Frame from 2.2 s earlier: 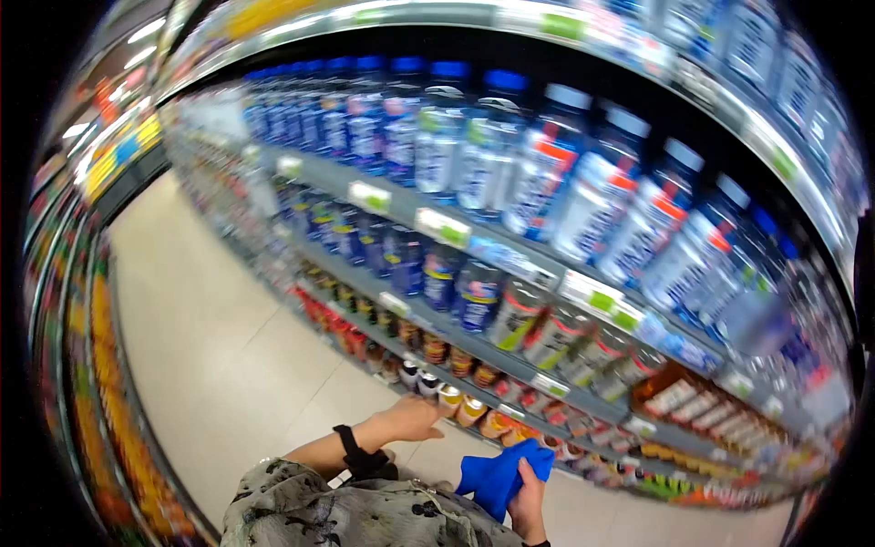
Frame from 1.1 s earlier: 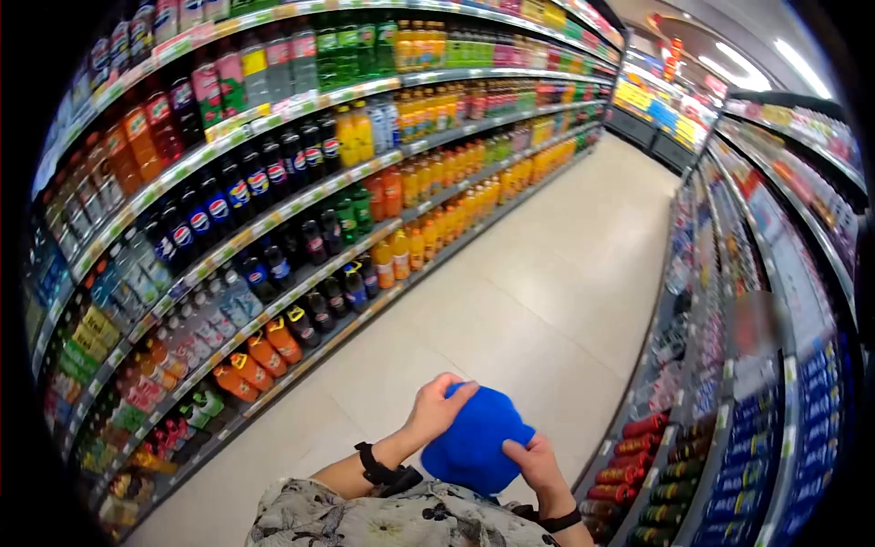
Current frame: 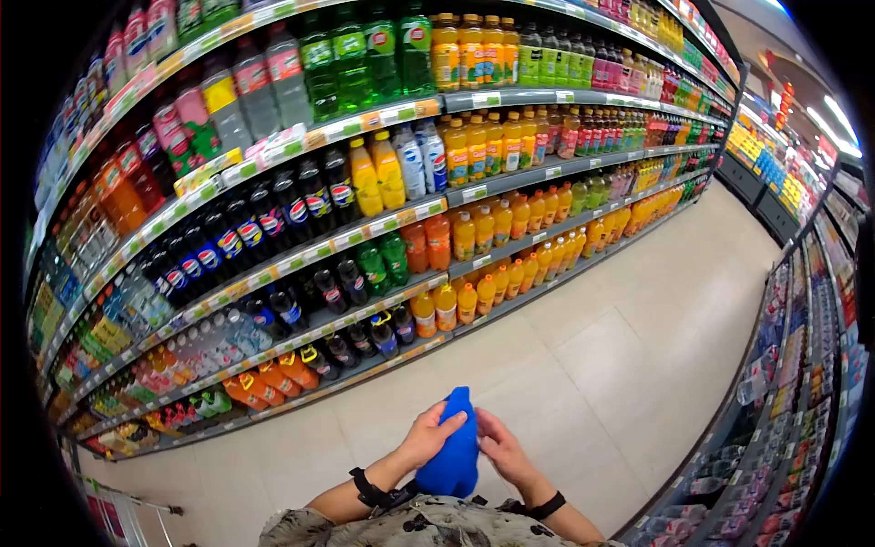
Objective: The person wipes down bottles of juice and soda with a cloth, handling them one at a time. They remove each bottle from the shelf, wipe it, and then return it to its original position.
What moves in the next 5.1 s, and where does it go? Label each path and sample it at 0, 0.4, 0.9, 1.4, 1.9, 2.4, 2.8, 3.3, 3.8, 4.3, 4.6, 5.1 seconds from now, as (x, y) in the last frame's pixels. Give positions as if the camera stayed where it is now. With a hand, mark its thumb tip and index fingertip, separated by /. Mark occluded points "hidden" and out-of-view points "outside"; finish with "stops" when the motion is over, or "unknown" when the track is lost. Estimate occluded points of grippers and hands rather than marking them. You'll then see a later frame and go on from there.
blue cleaning cloth: (451, 449) (528, 351) (585, 259) (632, 211) (638, 202) (623, 157) (631, 181) (645, 170) (630, 190) (614, 204) (602, 218) (635, 200)
amber Qoo juice bottle with pink label: hidden (570, 130) (570, 130) (574, 128) (571, 132) (592, 140) (611, 148) (637, 160) (619, 165) (616, 168) (601, 153) (569, 129)
left hand: (462, 411)/(466, 410) (514, 306)/(512, 308) (551, 185)/(547, 183) (581, 140)/(558, 135) (579, 139)/(562, 133) (616, 182)/(609, 173) (620, 206)/(606, 202) (641, 177)/(631, 154) (627, 182)/(614, 164) (623, 175)/(608, 169) (610, 163)/(593, 148) (578, 132)/(564, 127)
right hand: (477, 438)/(477, 410) (554, 324)/(529, 328) (613, 240)/(587, 230) (645, 198)/(628, 192) (650, 191)/(635, 188) (622, 165)/(627, 147) (627, 162)/(620, 162) (637, 168)/(631, 155) (620, 189)/(615, 176) (599, 206)/(596, 192) (589, 215)/(587, 199) (625, 196)/(625, 184)

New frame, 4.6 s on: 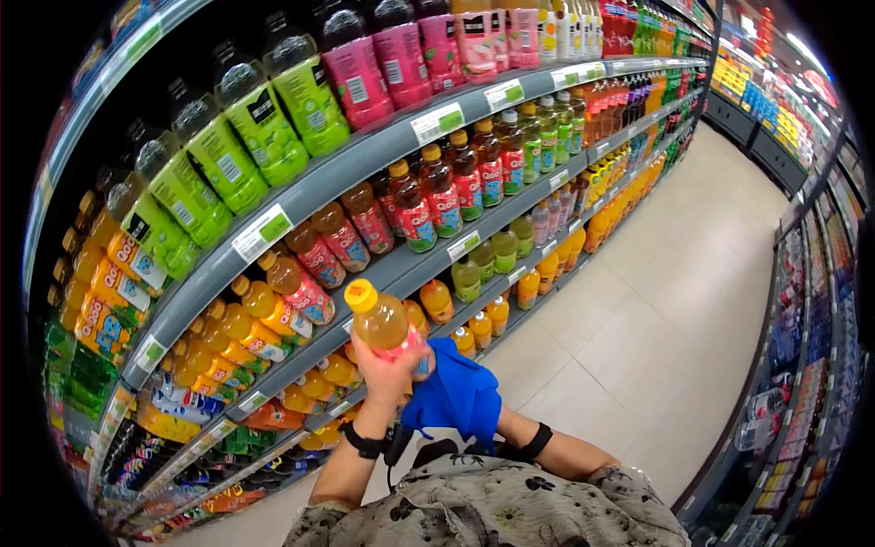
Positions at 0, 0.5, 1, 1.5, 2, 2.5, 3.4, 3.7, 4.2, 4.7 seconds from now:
blue cleaning cloth: (455, 394) (514, 373) (514, 369) (519, 368) (535, 368) (520, 328) (500, 384) (505, 396) (484, 385) (465, 348)
amber Qoo juice bottle with pink label: (388, 330) (355, 239) (361, 233) stops
dark Qoo juice bottle with red label: (413, 208) (413, 208) (413, 208) (411, 205) (415, 215) (475, 361) (472, 344) (479, 352) (446, 335) (410, 294)
left hand: (423, 337)/(377, 308) (378, 235)/(350, 233) (383, 234)/(341, 224) (432, 225)/(389, 205) (440, 223)/(396, 210) (505, 376)/(467, 330) (495, 367)/(450, 316) (495, 374)/(465, 315) (472, 362)/(431, 313) (444, 310)/(398, 283)
right hand: (431, 391)/(425, 363) (490, 366)/(497, 329) (491, 361)/(500, 324) (493, 358)/(504, 323) (510, 349)/(523, 322) (496, 322)/(505, 287) (461, 358)/(471, 319) (459, 374)/(464, 332) (437, 380)/(440, 335) (422, 346)/(416, 313)

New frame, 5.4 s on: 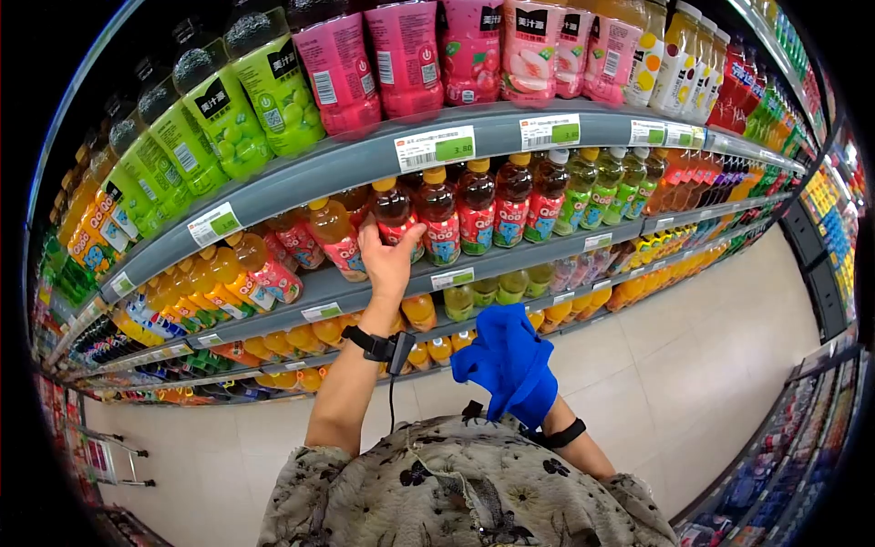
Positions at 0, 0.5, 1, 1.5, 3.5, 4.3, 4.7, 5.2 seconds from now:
blue cleaning cloth: (507, 364) (496, 374) (503, 373) (505, 370) (483, 391) (485, 366) (492, 352) (525, 354)
dark Qoo juice bottle with red label: (439, 217) (439, 217) (440, 208) (449, 230) (436, 324) (442, 311) (436, 245) (467, 215)
left hand: (422, 225)/(384, 209) (422, 231)/(380, 209) (460, 214)/(410, 173) (473, 242)/(443, 202) (464, 361)/(453, 302) (473, 337)/(441, 296) (469, 266)/(430, 233) (472, 239)/(432, 209)
right hand: (477, 358)/(491, 325) (471, 364)/(487, 333) (471, 368)/(484, 335) (473, 365)/(478, 348) (450, 369)/(460, 325) (460, 341)/(469, 312) (470, 330)/(475, 306) (510, 331)/(510, 318)

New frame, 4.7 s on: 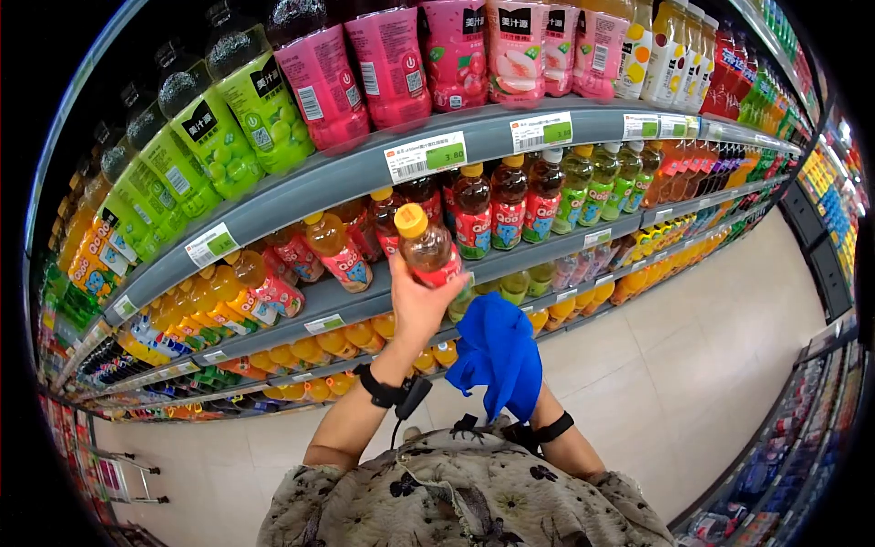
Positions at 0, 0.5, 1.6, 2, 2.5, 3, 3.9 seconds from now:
blue cleaning cloth: (496, 356) (529, 356) (564, 346) (572, 356) (562, 356) (595, 319) (570, 358)
dark Qoo juice bottle with red label: (432, 254) (477, 217) (538, 195) (535, 210) stops
dark Qoo juice bottle with red label: (473, 212) (473, 212) (473, 212) (478, 211) (499, 250) (510, 294) (519, 342)
left hand: (467, 272)/(427, 241) (470, 244)/(427, 216) (496, 200)/(449, 168) (502, 202)/(457, 189) (519, 256)/(496, 222) (538, 294)/(513, 262) (546, 340)/(517, 299)
right hand: (473, 335)/(476, 311) (512, 334)/(512, 321) (560, 313)/(547, 306) (570, 325)/(558, 316) (556, 334)/(542, 316) (586, 295)/(577, 268) (519, 358)/(503, 307)

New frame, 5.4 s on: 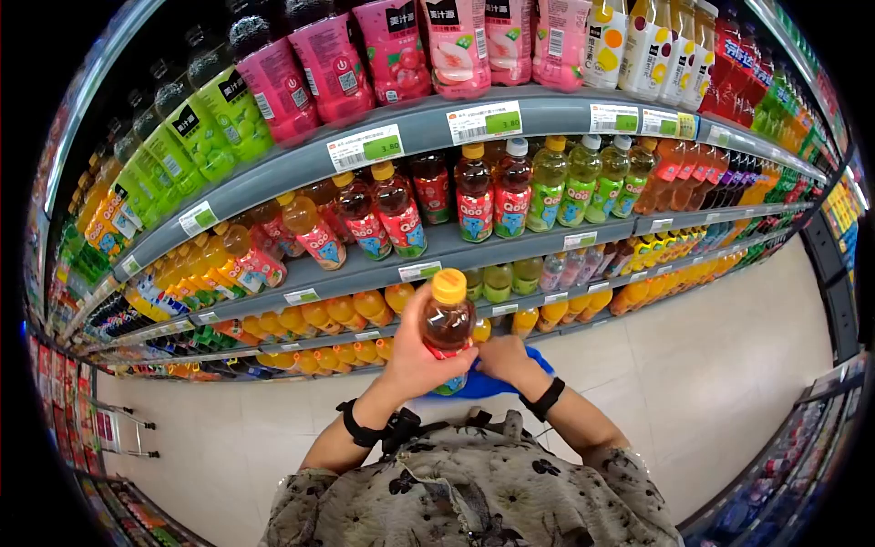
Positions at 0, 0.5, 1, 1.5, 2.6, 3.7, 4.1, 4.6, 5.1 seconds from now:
blue cleaning cloth: (489, 382) (464, 375) (461, 308) (448, 304) (479, 299) (538, 338) (468, 318) (458, 298) (500, 349)
dark Qoo juice bottle with red label: (447, 328) (424, 255) (444, 200) stops
dark Qoo juice bottle with red label: (474, 194) (474, 194) (474, 194) (474, 194) (474, 194) (480, 230) (477, 294) (473, 357) (450, 329)
left hand: (474, 350)/(438, 283) (454, 263)/(402, 219) (465, 204)/(420, 167) (455, 202)/(418, 169) (448, 195)/(416, 158) (483, 228)/(467, 197) (498, 343)/(495, 312) (487, 362)/(474, 328) (450, 320)/(420, 290)
right hand: (481, 353)/(473, 337) (470, 333)/(450, 313) (460, 264)/(446, 253) (438, 251)/(430, 248) (498, 270)/(471, 272) (550, 327)/(541, 318) (497, 340)/(503, 309) (492, 308)/(485, 297) (459, 355)/(463, 301)

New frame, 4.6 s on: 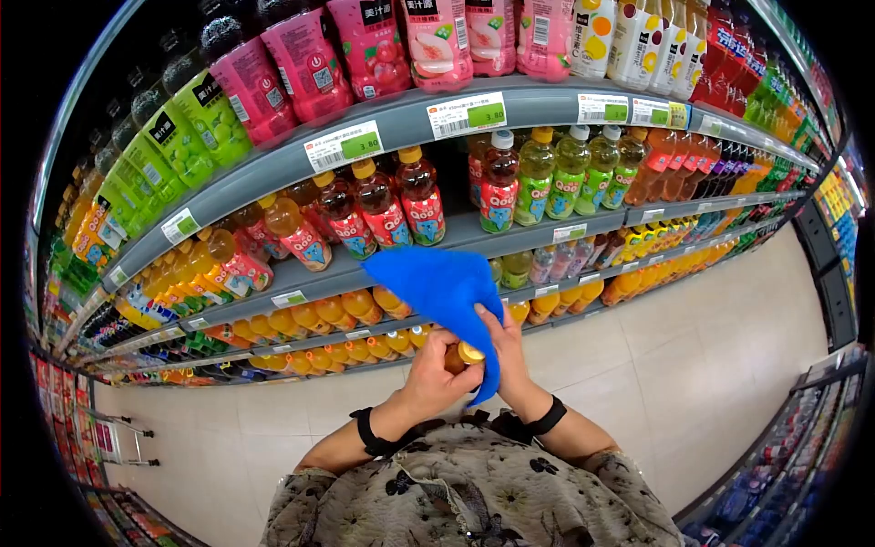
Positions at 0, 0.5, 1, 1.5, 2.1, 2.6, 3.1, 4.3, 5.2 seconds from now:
blue cleaning cloth: (444, 297) (489, 350) (497, 368) (505, 307) (483, 333) (494, 342) (493, 334) (510, 348) (519, 352)
dark Qoo juice bottle with red label: (462, 357) (437, 331) (453, 320) (461, 303) (426, 296) (458, 285) (461, 215) (466, 185) (458, 173)
left hand: (477, 362)/(462, 328) (435, 323)/(404, 292) (482, 353)/(466, 301) (476, 334)/(447, 302) (435, 298)/(428, 280) (498, 330)/(463, 274) (495, 245)/(454, 206) (480, 215)/(445, 183) (518, 170)/(484, 129)
right hand: (480, 307)/(472, 295) (447, 357)/(449, 301) (476, 339)/(456, 308) (487, 313)/(483, 291) (467, 338)/(462, 324) (499, 323)/(478, 308) (491, 319)/(490, 306) (513, 330)/(507, 320) (523, 335)/(517, 322)

